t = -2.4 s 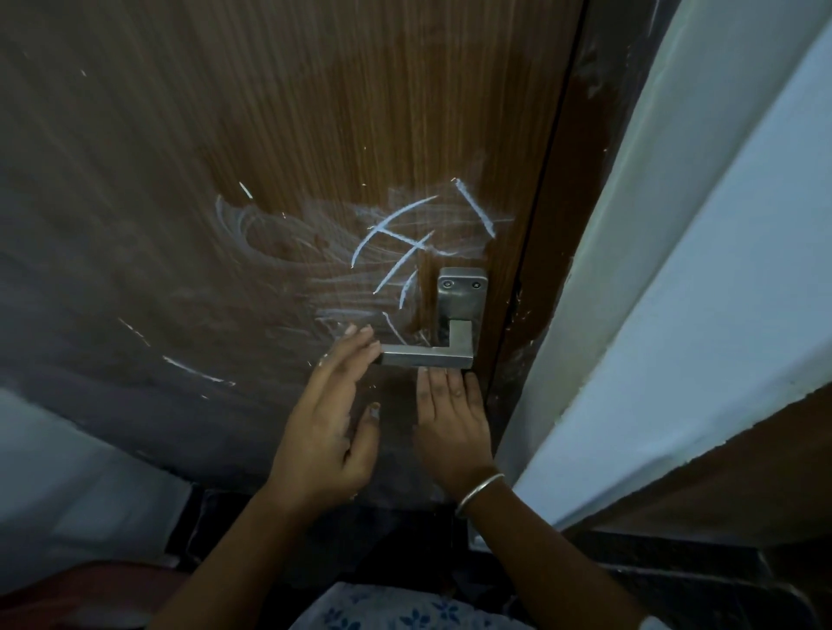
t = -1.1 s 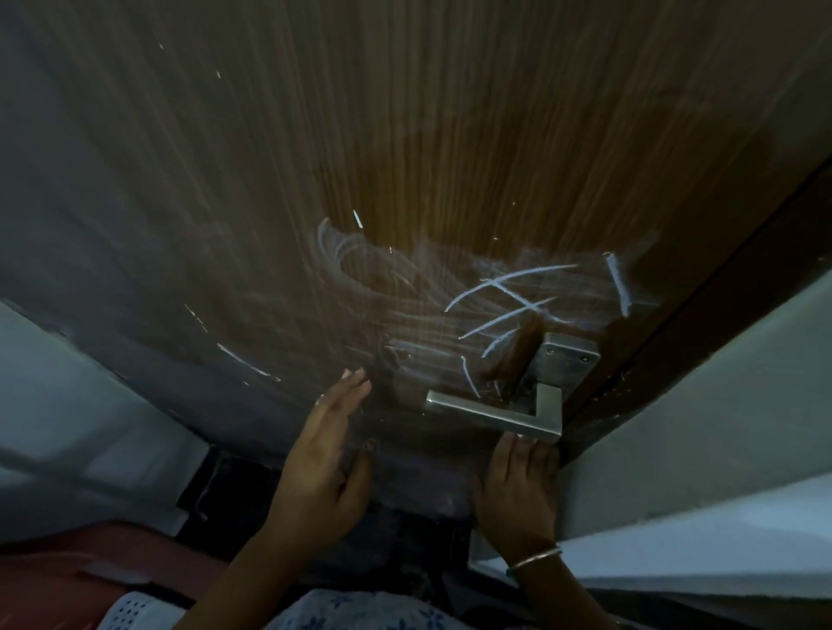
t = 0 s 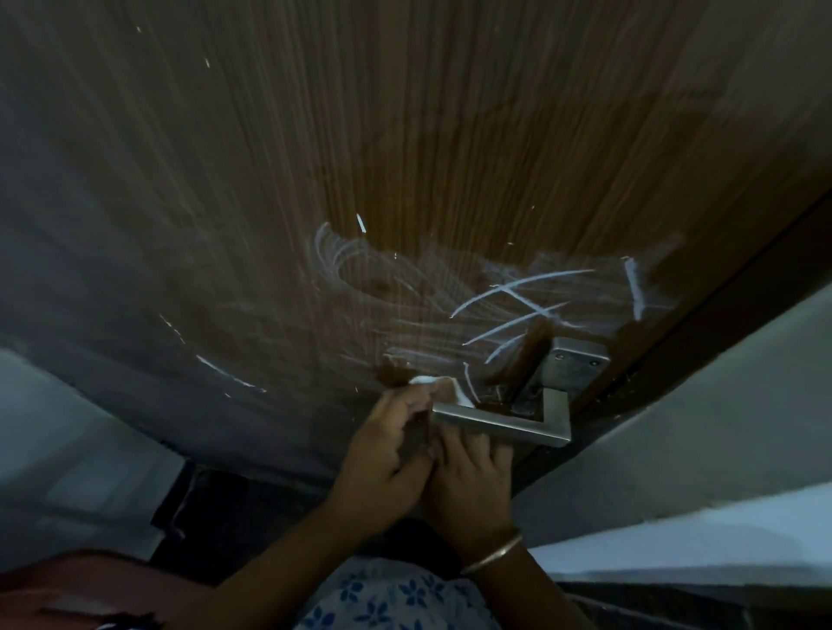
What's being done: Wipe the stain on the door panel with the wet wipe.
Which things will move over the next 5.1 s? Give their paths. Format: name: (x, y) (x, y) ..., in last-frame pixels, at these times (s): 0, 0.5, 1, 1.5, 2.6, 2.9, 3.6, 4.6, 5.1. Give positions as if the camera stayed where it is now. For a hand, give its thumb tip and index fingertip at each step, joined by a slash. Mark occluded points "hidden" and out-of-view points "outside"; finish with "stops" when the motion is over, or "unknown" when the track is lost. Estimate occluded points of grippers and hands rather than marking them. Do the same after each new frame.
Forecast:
white wet wipe: (443, 388) (488, 393) (385, 362) (461, 364) (384, 342) (365, 319) (352, 258) (510, 286) (522, 305)
left hand: (440, 438)/(447, 383) (474, 458)/(490, 394) (375, 416)/(379, 355) (420, 422)/(441, 361) (366, 383)/(374, 338) (344, 356)/(346, 312) (329, 325)/(319, 262) (385, 349)/(394, 322) (369, 347)/(377, 323)
right hand: (416, 454)/(430, 431) (446, 456)/(470, 414) (358, 423)/(373, 363) (410, 435)/(432, 405) (359, 410)/(373, 350) (317, 410)/(340, 341) (336, 346)/(337, 268) (422, 368)/(497, 275) (399, 384)/(497, 295)

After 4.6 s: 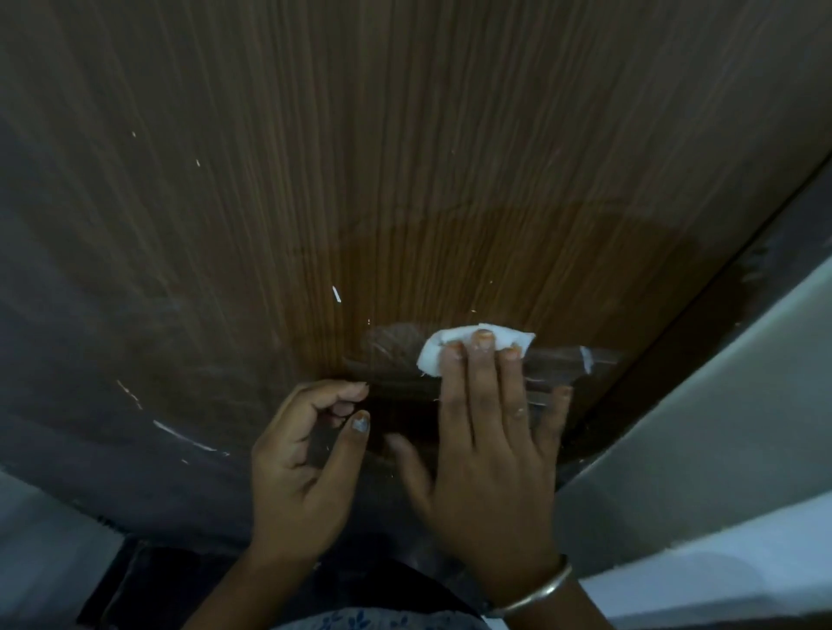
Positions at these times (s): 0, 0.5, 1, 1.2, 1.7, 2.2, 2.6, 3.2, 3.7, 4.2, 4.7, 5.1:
white wet wipe: (474, 346) (487, 363) (482, 323) (365, 345) (381, 374) (372, 363) (504, 368) (565, 372) (501, 382) (452, 407) (424, 400) (434, 404)
left hand: (359, 413)/(368, 385) (344, 411)/(351, 385) (333, 399)/(332, 379) (327, 404)/(333, 376) (328, 407)/(335, 387) (335, 412)/(346, 389) (347, 414)/(352, 394) (346, 424)/(351, 406) (347, 423)/(352, 401) (324, 430)/(325, 408) (318, 440)/(319, 421) (329, 444)/(331, 429)
right hand: (396, 427)/(463, 337) (374, 445)/(464, 354) (369, 404)/(450, 310) (333, 447)/(342, 352) (342, 496)/(360, 397) (340, 482)/(347, 388) (406, 457)/(472, 369) (503, 431)/(553, 369) (413, 455)/(480, 389) (357, 486)/(437, 410) (362, 483)/(424, 420) (358, 481)/(438, 421)

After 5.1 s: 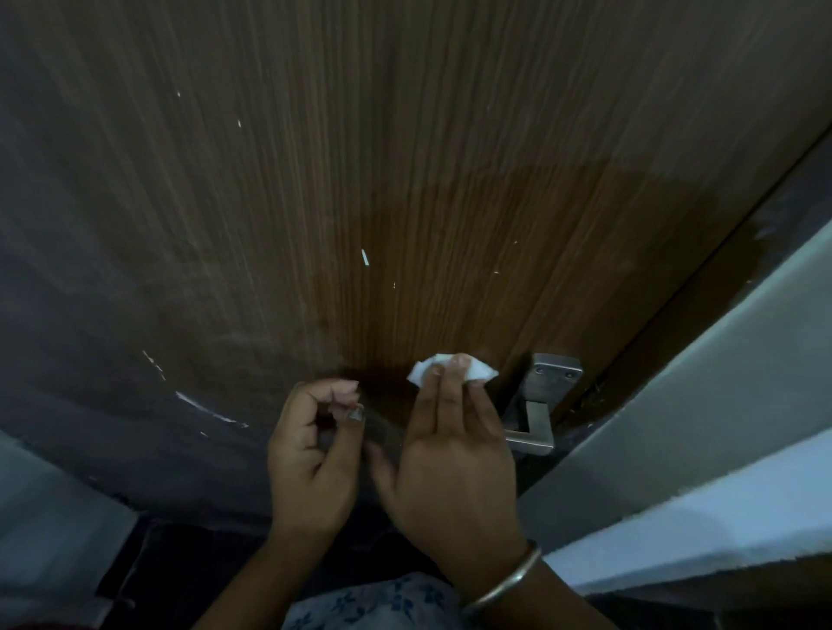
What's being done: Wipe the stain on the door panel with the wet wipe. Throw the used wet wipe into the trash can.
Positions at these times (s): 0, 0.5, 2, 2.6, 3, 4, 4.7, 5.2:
white wet wipe: (451, 369) (480, 374) (465, 385) (429, 389) (465, 415) (482, 448) (476, 494) (500, 531)
left hand: (354, 405)/(357, 388) (342, 409)/(348, 393) (411, 415)/(423, 386) (405, 400)/(426, 390) (390, 421)/(411, 414) (390, 444)/(402, 439) (489, 503)/(492, 488) (498, 541)/(499, 541)
right hand: (381, 440)/(455, 386) (429, 433)/(486, 382) (474, 391)/(459, 387) (384, 490)/(391, 426) (431, 481)/(451, 448) (487, 461)/(480, 445) (476, 501)/(473, 490) (518, 540)/(519, 536)

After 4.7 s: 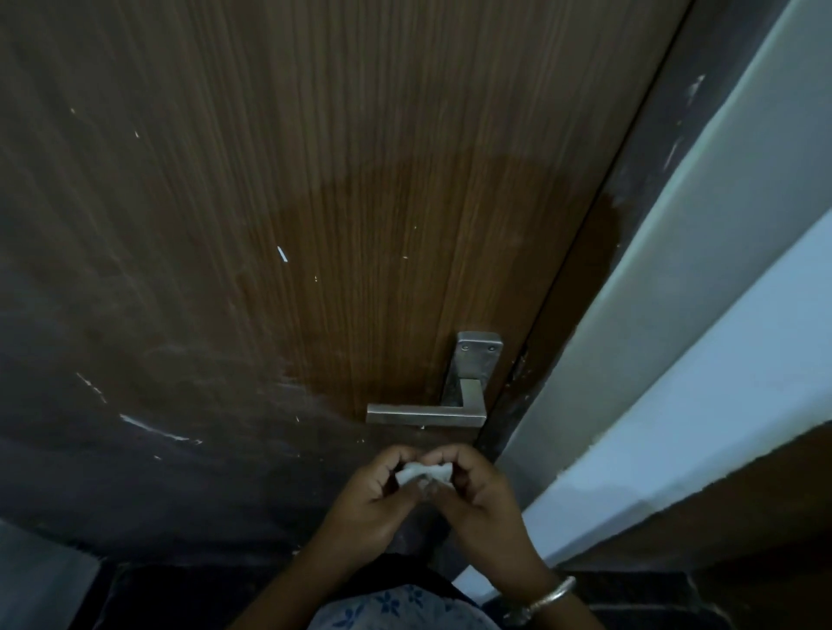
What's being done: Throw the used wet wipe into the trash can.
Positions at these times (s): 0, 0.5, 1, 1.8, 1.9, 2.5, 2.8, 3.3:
white wet wipe: (425, 474) (448, 504) outside outside outside outside outside outside
left hand: (435, 480)/(439, 466) (446, 514)/(443, 511) outside outside outside outside outside outside
right hand: (425, 480)/(419, 469) (464, 510)/(462, 504) outside outside outside outside outside outside

